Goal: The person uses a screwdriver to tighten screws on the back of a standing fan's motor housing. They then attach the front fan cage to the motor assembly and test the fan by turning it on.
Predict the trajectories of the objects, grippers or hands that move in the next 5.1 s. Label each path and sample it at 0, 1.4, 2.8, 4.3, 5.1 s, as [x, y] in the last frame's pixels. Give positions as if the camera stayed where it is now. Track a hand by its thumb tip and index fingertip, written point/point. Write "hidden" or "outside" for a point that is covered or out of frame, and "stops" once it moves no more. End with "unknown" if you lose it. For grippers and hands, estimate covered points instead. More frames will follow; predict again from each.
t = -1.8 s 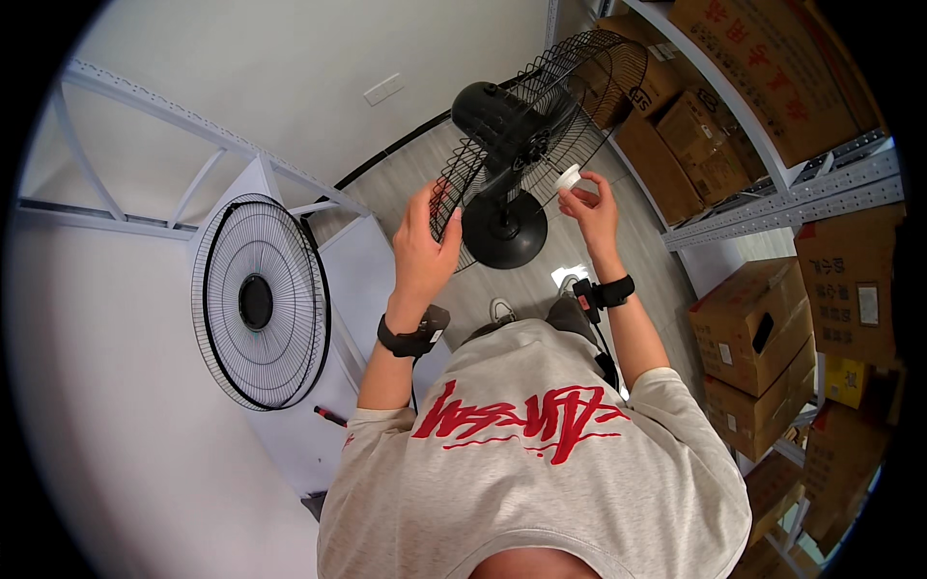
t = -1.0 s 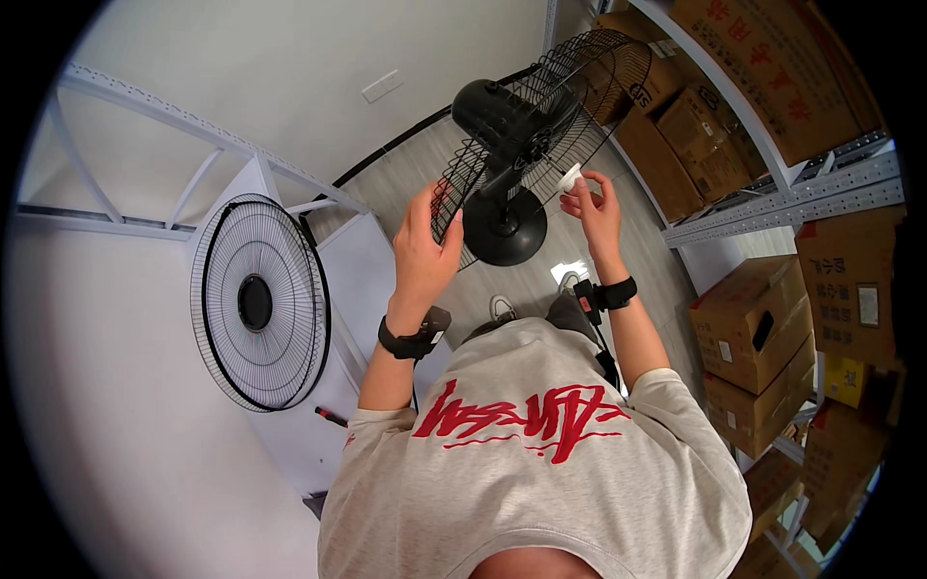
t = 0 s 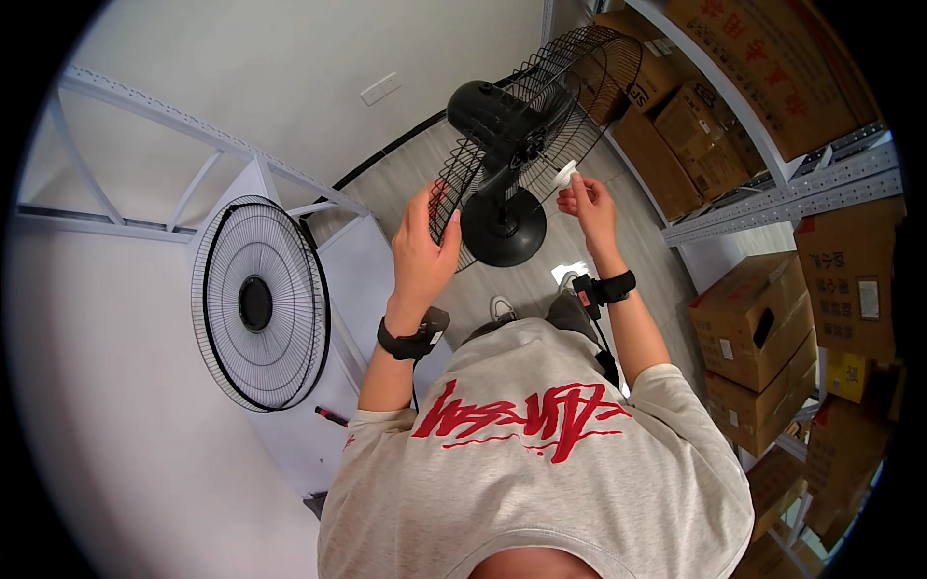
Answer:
right hand: [567, 180]/[573, 176] [564, 182]/[565, 183] [574, 168]/[564, 184] [570, 168]/[558, 184] [546, 185]/[541, 200]

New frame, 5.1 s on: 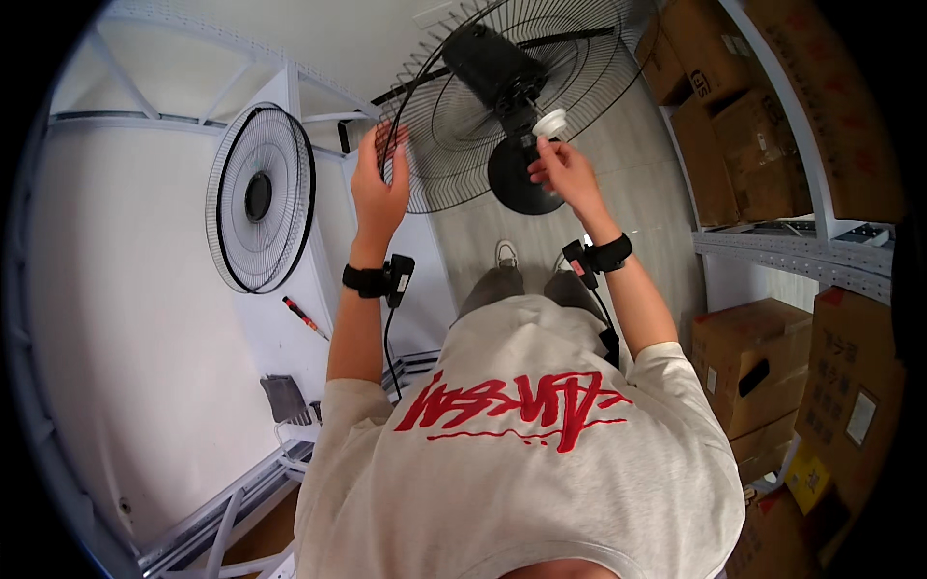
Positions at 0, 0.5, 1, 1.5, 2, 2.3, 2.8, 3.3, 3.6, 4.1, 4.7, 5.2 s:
white plastic fan nut: [550, 126] [560, 123] stops
black standing fan with rear cage: [507, 84] [500, 84] [484, 86] [483, 84] [485, 82] stops
right hand: [538, 139]/[537, 154] [574, 121]/[549, 141] [571, 117]/[563, 134] [571, 117]/[569, 129] [571, 118]/[576, 124] [562, 124]/[576, 118] [557, 124]/[574, 108] [557, 122]/[574, 111] [553, 122]/[582, 101] [543, 121]/[581, 95] [551, 119]/[583, 99] [548, 129]/[583, 103]

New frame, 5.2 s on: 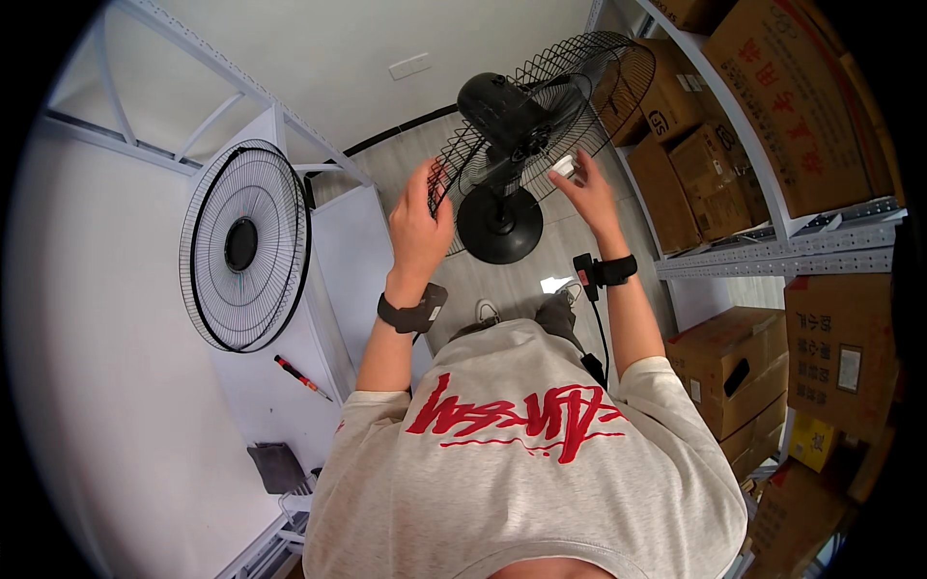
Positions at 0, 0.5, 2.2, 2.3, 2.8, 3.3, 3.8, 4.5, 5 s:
right hand: [550, 174]/[576, 150] [564, 163]/[560, 179] [559, 166]/[556, 178] [560, 164]/[560, 175] [551, 171]/[553, 181] [559, 165]/[562, 171] [556, 167]/[560, 175] [558, 165]/[561, 172] [555, 166]/[556, 179]

